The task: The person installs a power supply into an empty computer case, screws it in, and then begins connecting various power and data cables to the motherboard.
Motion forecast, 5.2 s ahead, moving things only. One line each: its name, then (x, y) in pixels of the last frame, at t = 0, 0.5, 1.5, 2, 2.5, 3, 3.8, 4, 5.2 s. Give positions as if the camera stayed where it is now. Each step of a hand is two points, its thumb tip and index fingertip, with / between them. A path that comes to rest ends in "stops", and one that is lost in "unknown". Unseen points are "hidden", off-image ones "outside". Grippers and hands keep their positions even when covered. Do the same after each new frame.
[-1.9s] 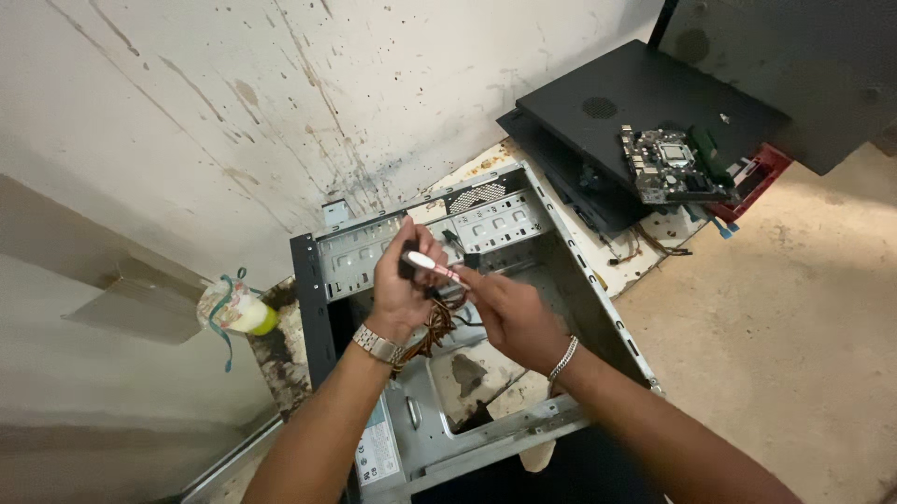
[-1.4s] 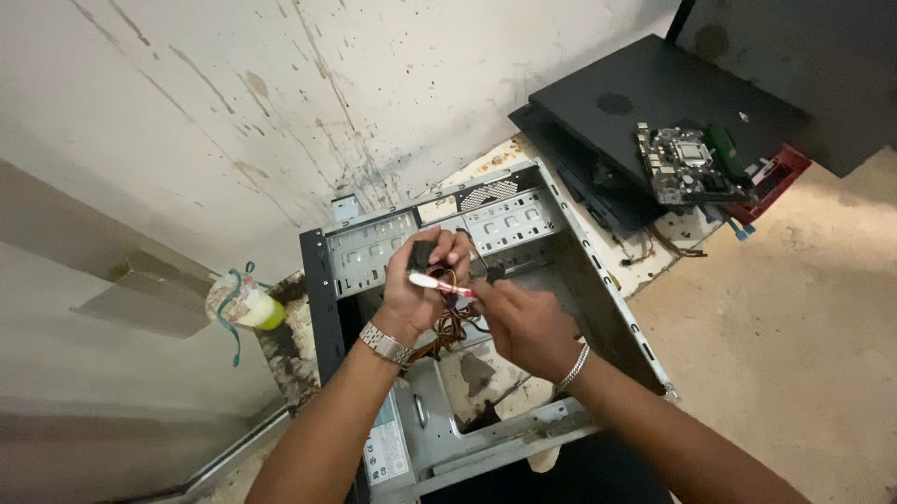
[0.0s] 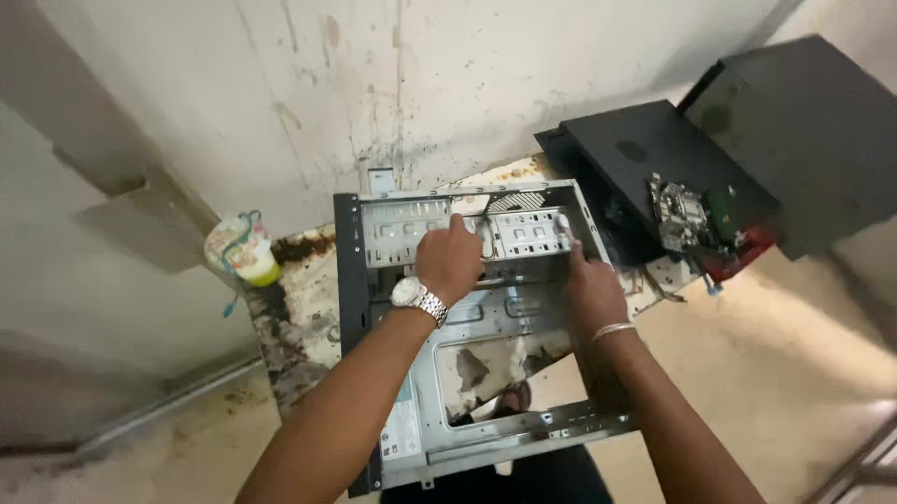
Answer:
red and white toothbrush: (575, 249) (458, 247) (487, 244) (459, 236) (459, 217) (680, 333) (676, 330) (562, 309) (548, 263)
bundle of multicolored power cables: hidden (417, 335) (437, 333) (436, 333) (442, 335) (420, 331) (487, 317) (499, 317) (495, 307)
left hand: (481, 262)/(462, 231) (526, 361)/(498, 365) (532, 376)/(541, 364) (506, 375)/(523, 361) (530, 401)/(529, 373) (519, 337)/(504, 332) (559, 257)/(525, 282) (541, 227)/(523, 275) (521, 201)/(510, 266)
right hand: (576, 281)/(574, 242) (477, 263)/(460, 266) (519, 278)/(481, 241) (471, 241)/(456, 228) (471, 249)/(462, 236) (714, 353)/(682, 332) (690, 352)/(675, 322) (589, 355)/(579, 312) (532, 287)/(537, 282)

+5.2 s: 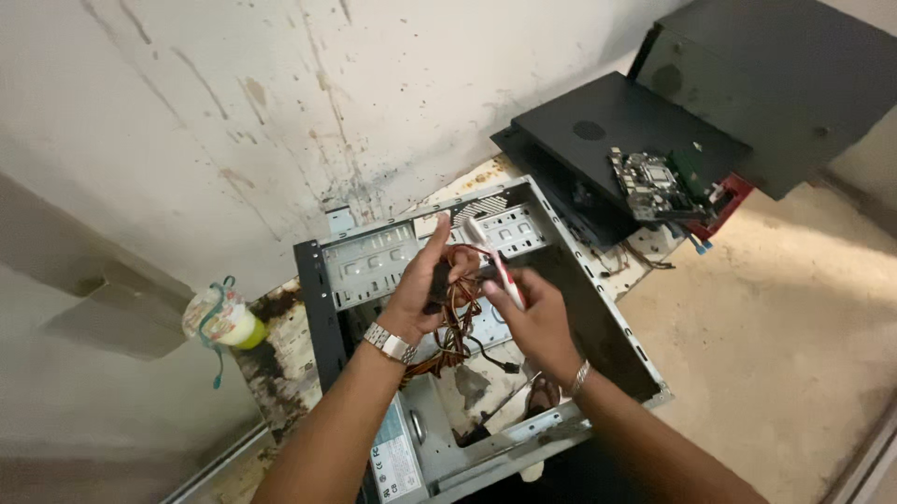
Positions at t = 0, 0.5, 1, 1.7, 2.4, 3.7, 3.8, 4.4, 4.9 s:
red and white toothbrush: (499, 263) (561, 256) (553, 273) (526, 275) (504, 276) (518, 288) (524, 290) (565, 276) (570, 287)
bundle of multicolored power cables: (453, 322) (463, 328) (487, 331) (470, 318) (470, 325) (479, 332) (475, 330) (499, 352) (509, 353)
left hand: (444, 214)/(453, 280) (504, 273)/(494, 279) (534, 296)/(533, 274) (469, 245)/(473, 236) (471, 254)/(472, 255) (472, 254)/(466, 271) (472, 258)/(463, 275) (549, 315)/(536, 317) (563, 326)/(555, 293)
right hand: (487, 291)/(494, 283) (526, 274)/(526, 287) (522, 291)/(539, 311) (536, 318)/(531, 277) (513, 334)/(514, 284) (543, 322)/(521, 286) (545, 328)/(527, 291) (540, 311)/(539, 299) (553, 317)/(553, 294)

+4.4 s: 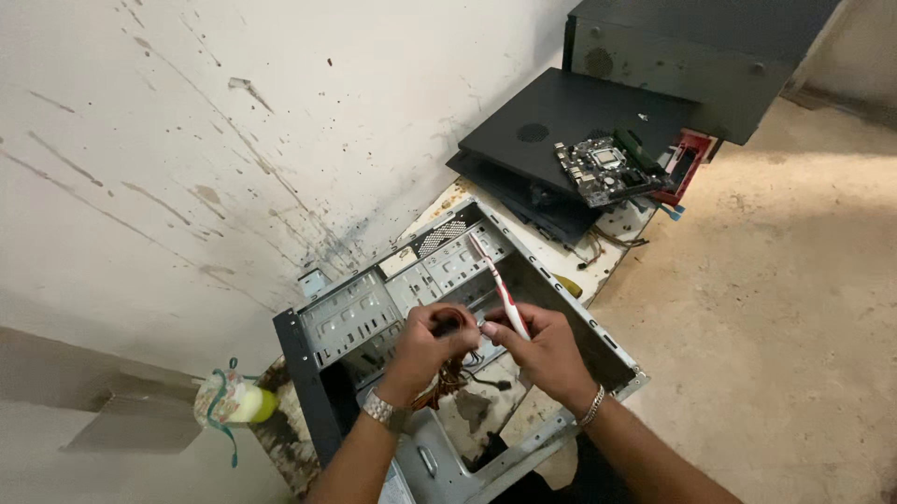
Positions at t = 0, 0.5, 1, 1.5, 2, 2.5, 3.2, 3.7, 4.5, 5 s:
red and white toothbrush: (500, 286) (504, 295) (492, 303) (480, 319) (485, 303) (495, 288) (479, 285) (506, 272) (473, 290) (474, 295)
bundle of multicolored power cables: (451, 372) (458, 372) (438, 367) (433, 367) (433, 367) (431, 371) (414, 366) (442, 364) (412, 366) (414, 364)
left hand: (488, 327)/(480, 331) (501, 335)/(492, 304) (450, 314)/(449, 294) (441, 315)/(439, 295) (442, 313)/(440, 298) (435, 308)/(433, 292) (398, 299)/(408, 301) (477, 317)/(469, 304) (422, 289)/(416, 282) (424, 291)/(420, 285)
right hand: (483, 324)/(483, 312) (494, 327)/(491, 305) (508, 335)/(503, 298) (500, 351)/(490, 318) (506, 330)/(492, 308) (510, 313)/(500, 300) (469, 326)/(482, 317) (465, 309)/(506, 312) (485, 296)/(490, 320) (489, 302)/(494, 325)

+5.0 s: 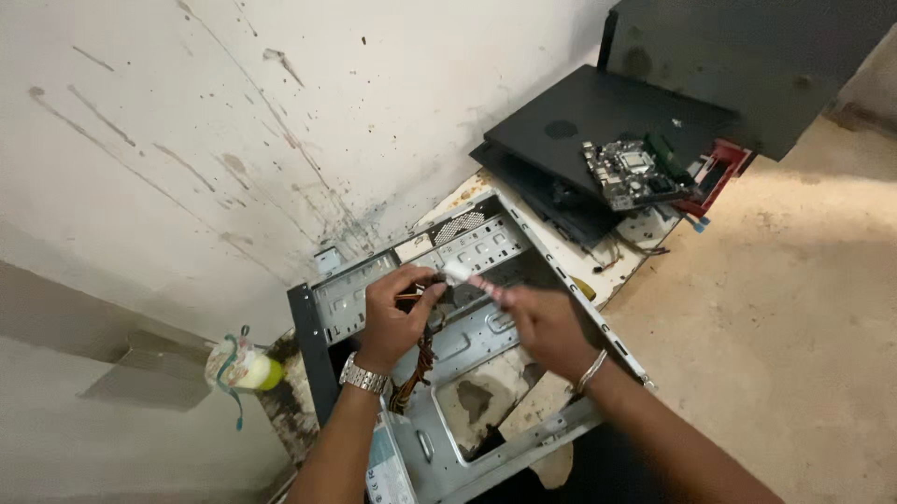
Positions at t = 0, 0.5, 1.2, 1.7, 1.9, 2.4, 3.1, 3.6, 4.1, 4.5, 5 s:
red and white toothbrush: (489, 288) (483, 282) (488, 280) (434, 248) (446, 240) (436, 263) (452, 246) (455, 250) (452, 263) (445, 260) (459, 251)
bundle of multicolored power cables: (423, 350) (414, 361) (408, 354) (407, 360) (407, 352) (397, 347) (406, 340) stops
left hand: (440, 280)/(438, 273) (448, 284)/(436, 275) (444, 286)/(432, 282) (436, 283)/(430, 274) (432, 284)/(421, 273) (403, 262)/(406, 258) (402, 262)/(399, 253) (403, 264)/(405, 257) (410, 263)/(404, 250) (408, 261)/(401, 252) (413, 263)/(407, 259)
right hand: (504, 297)/(506, 321) (501, 293)/(501, 321) (510, 285)/(516, 315) (435, 274)/(440, 271) (437, 262)/(447, 268) (447, 259)/(452, 286) (464, 247)/(468, 261) (463, 251)/(470, 269) (460, 262)/(472, 282) (455, 262)/(472, 277) (473, 252)/(480, 267)

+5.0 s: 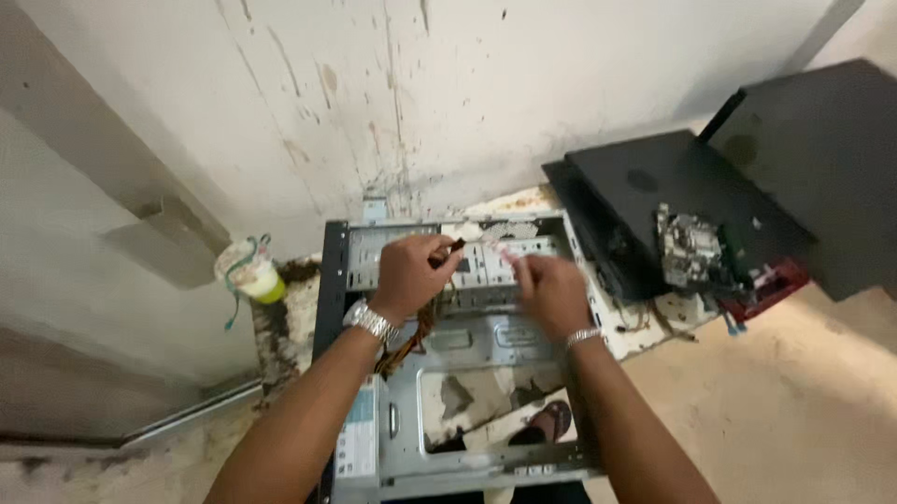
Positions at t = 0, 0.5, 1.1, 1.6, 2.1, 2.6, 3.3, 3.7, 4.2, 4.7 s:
red and white toothbrush: (506, 255) (509, 247) (510, 239) (497, 250) (510, 240) (471, 261) (467, 254) (475, 249) (489, 242) (525, 233)
bundle of multicolored power cables: (423, 321) (427, 320) (431, 312) (443, 318) (443, 319) (438, 314) (442, 315) (447, 317) (445, 318) (452, 327)
left hand: (458, 249)/(453, 243) (456, 248)/(449, 241) (450, 238)/(444, 233) (473, 256)/(472, 248) (477, 262)/(479, 258) (440, 230)/(446, 242) (440, 228)/(443, 236) (451, 234)/(450, 238) (445, 232)/(447, 241) (496, 274)/(477, 223)
right hand: (520, 261)/(519, 278) (519, 254)/(513, 266) (517, 244)/(511, 260) (471, 263)/(484, 286) (497, 256)/(496, 263) (489, 268)/(477, 257) (478, 273)/(467, 260) (489, 260)/(476, 250) (497, 256)/(487, 252) (505, 250)/(506, 261)

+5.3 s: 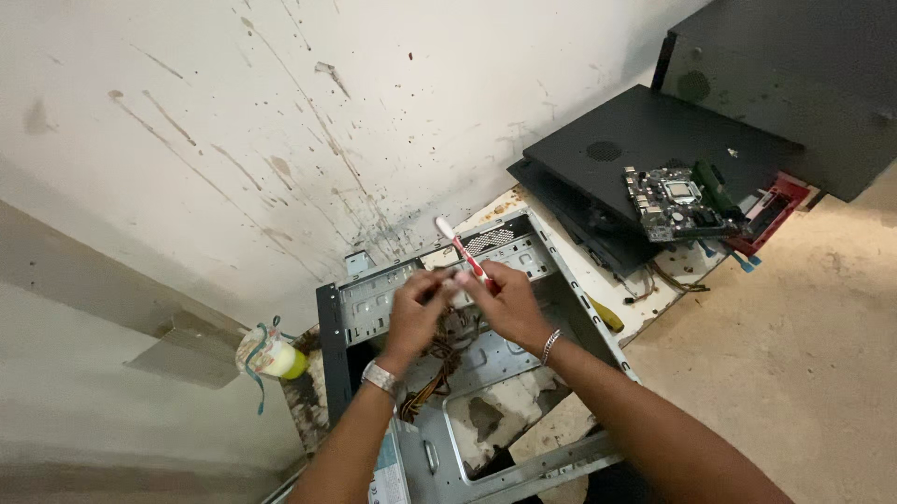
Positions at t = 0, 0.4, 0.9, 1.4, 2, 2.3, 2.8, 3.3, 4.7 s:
red and white toothbrush: (471, 262) (445, 288) (454, 278) (449, 287) (448, 304) (465, 282) (472, 264) (457, 276) (457, 275)
left hand: (460, 280)/(457, 279) (413, 265)/(419, 265) (416, 262)/(424, 265) (414, 262)/(421, 260) (402, 261)/(408, 262) (395, 261)/(410, 267) (444, 280)/(446, 263) (419, 253)/(431, 253) (406, 270)/(412, 261)
right hand: (465, 274)/(472, 292) (459, 293)/(444, 312) (461, 280)/(464, 307) (453, 294)/(462, 321) (443, 313)/(442, 318) (444, 304)/(446, 310) (452, 292)/(447, 290) (444, 296)/(444, 283) (463, 277)/(468, 294)

